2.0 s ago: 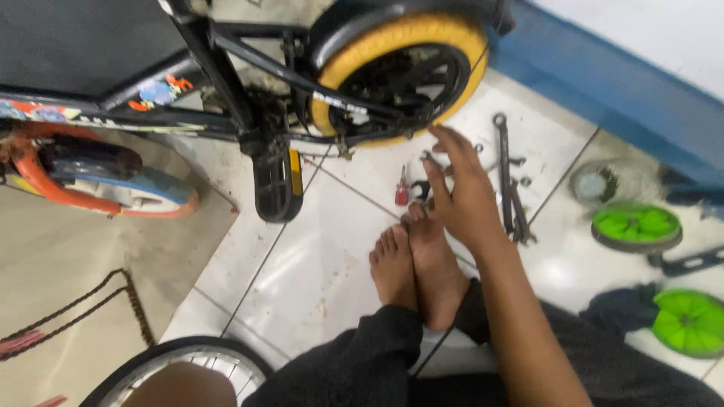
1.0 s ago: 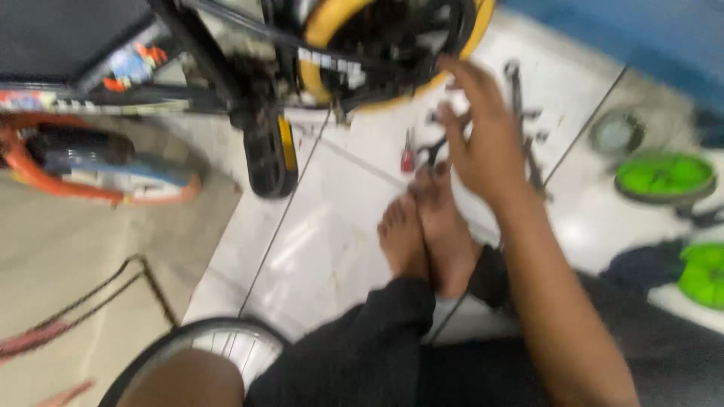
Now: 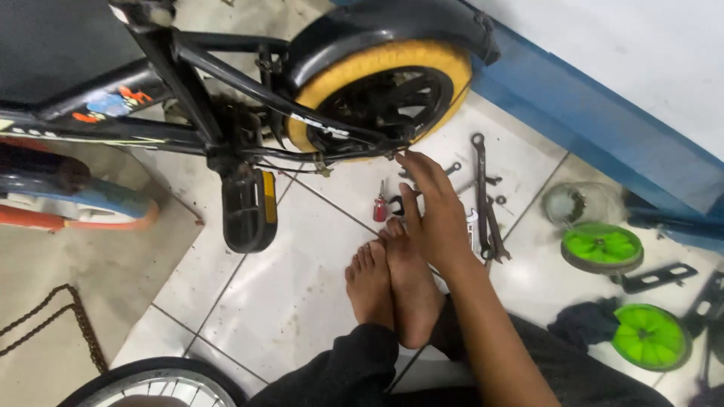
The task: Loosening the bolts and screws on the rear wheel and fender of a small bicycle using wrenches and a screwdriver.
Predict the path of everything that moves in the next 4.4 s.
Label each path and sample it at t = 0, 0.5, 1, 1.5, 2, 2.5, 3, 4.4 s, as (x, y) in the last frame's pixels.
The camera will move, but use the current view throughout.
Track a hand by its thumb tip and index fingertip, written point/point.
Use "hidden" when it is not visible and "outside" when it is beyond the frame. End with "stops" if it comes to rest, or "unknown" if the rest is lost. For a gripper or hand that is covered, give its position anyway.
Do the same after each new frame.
left hand: (379, 267)/(376, 244) (375, 258)/(367, 243) (382, 265)/(374, 252) (386, 265)/(373, 248) (379, 264)/(369, 249) (374, 272)/(370, 243) (385, 283)/(373, 266) (390, 274)/(378, 257)
right hand: (403, 184)/(394, 154) (397, 183)/(392, 148) (415, 191)/(412, 156) (441, 184)/(439, 148) (479, 229)/(484, 206) (480, 226)/(478, 201) (481, 240)/(483, 206) (451, 219)/(448, 190)

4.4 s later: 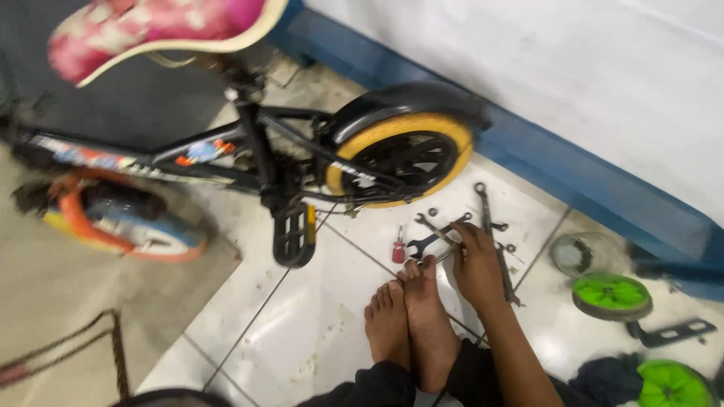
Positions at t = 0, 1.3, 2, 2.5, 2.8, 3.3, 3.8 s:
left hand: (403, 304)/(393, 287) (387, 302)/(385, 280) (388, 301)/(387, 278) (391, 295)/(379, 280) (462, 356)/(464, 347) (474, 313)/(477, 304) (466, 319)/(471, 300)
right hand: (457, 250)/(454, 225) (443, 245)/(438, 222) (444, 247)/(442, 226) (487, 284)/(496, 261) (497, 304)/(507, 278) (502, 303)/(500, 273) (541, 326)/(555, 308)

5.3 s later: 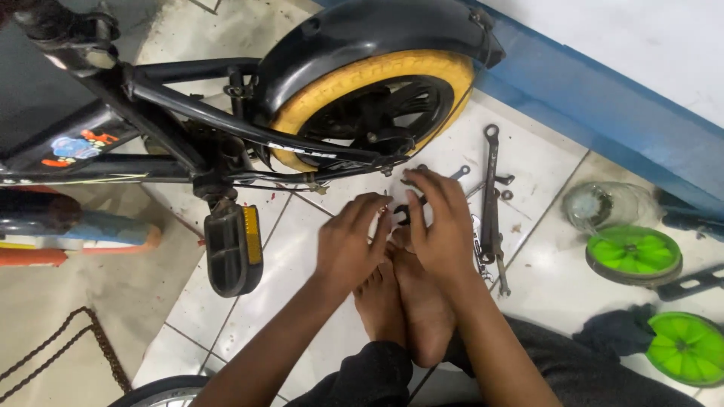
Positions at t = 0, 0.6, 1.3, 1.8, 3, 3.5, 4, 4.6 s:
long dark ring wrench: (490, 192) (490, 192) (490, 192) (490, 192) (490, 192) (490, 192) (490, 192) (480, 171)
dark open-end wrench: (496, 220) (496, 220) (496, 220) (496, 220) (496, 220) (496, 220) (496, 220) (490, 202)
left hand: (386, 215)/(388, 199) (370, 176)/(331, 150) (344, 156)/(297, 161) (349, 155)/(310, 159) (359, 170)/(319, 153) (349, 154)/(308, 149) (350, 163)/(309, 147) (351, 164)/(310, 147)
right hand: (409, 191)/(405, 171) (446, 210)/(449, 194) (524, 282)/(547, 256) (520, 277)/(540, 258) (423, 204)/(431, 176) (486, 240)/(513, 217) (463, 239)/(484, 219) (480, 228)/(500, 219)

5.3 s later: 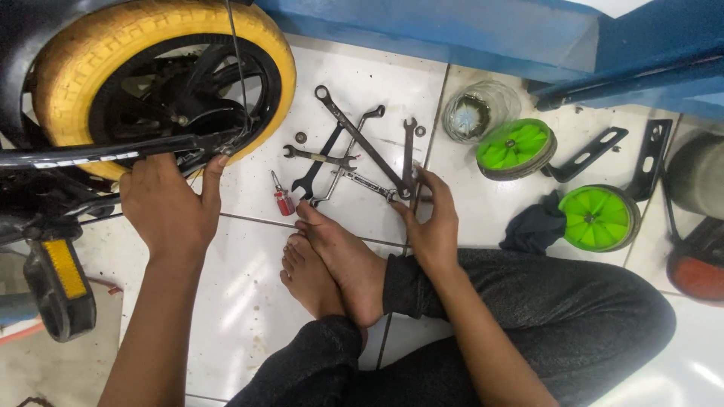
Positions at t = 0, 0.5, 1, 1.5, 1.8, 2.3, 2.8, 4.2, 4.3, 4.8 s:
black combination wrench: (320, 159) (320, 159) (320, 159) (320, 159) (320, 159) (320, 159) (320, 159) (320, 159) (325, 163) (320, 186)
long dark ring wrench: (362, 141) (324, 152) stops
shiny steel open-end wrench: (369, 184) (369, 184) (375, 189) (365, 184) (380, 182) (388, 167) (311, 136) (389, 186) stops
left hand: (220, 154)/(173, 160) (227, 159)/(174, 156) (227, 161)/(181, 155) (226, 159)/(178, 155) (231, 159)/(183, 151) (233, 169)/(177, 159) (225, 170)/(169, 154) (228, 164)/(178, 160) (227, 165)/(177, 160) (219, 168)/(169, 157)
right hand: (396, 208)/(422, 170) (372, 203)/(378, 183) (372, 204)/(391, 199) (340, 195)/(350, 165) (364, 196)/(370, 165) (396, 171)/(384, 165) (293, 122)/(290, 130) (300, 200)/(283, 179) (303, 184)/(290, 175) (304, 183)/(296, 177)

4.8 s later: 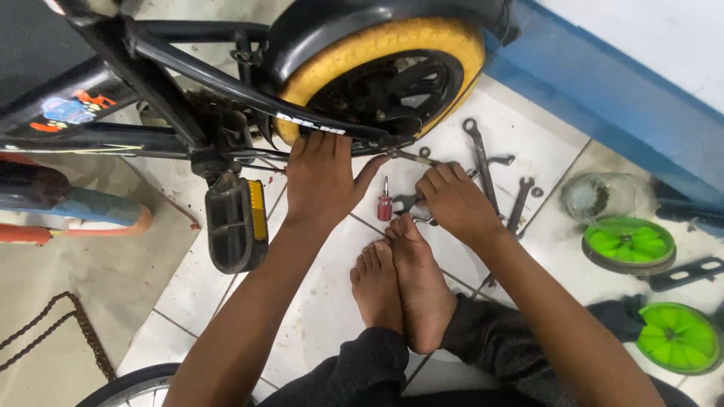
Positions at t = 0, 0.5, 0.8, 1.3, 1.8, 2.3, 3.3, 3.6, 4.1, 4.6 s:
black combination wrench: (421, 199) (415, 170) (429, 153) (418, 155) (390, 168) (377, 172) (361, 167) (359, 165) (353, 158) (419, 193)
left hand: (383, 157)/(346, 131) (389, 160)/(351, 132) (383, 154)/(351, 134) (376, 154)/(349, 133) (374, 154)/(349, 133) (374, 157)/(347, 138) (338, 175)/(354, 119) (341, 177)/(351, 137) (323, 148)/(339, 150) (395, 217)/(394, 213)
right hand: (430, 195)/(426, 187) (417, 174)/(416, 169) (428, 151)/(433, 152) (412, 156)/(413, 163) (389, 167)/(381, 185) (389, 166)/(370, 164) (377, 153)/(368, 186) (373, 164)/(361, 174) (398, 171)/(387, 161) (434, 182)/(410, 171)

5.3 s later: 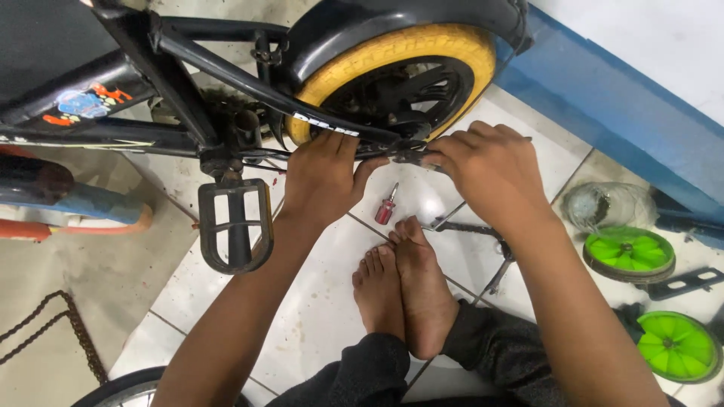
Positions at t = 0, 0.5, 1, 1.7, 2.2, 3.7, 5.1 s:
black combination wrench: (452, 153) (443, 144) (436, 154) (400, 174) (456, 152) (453, 142) (444, 149)
right hand: (427, 153)/(436, 151) (427, 149)/(446, 146) (426, 155)/(435, 155) (403, 169)/(386, 180) (430, 156)/(432, 152) (426, 150)/(448, 145) (422, 156)/(440, 153)

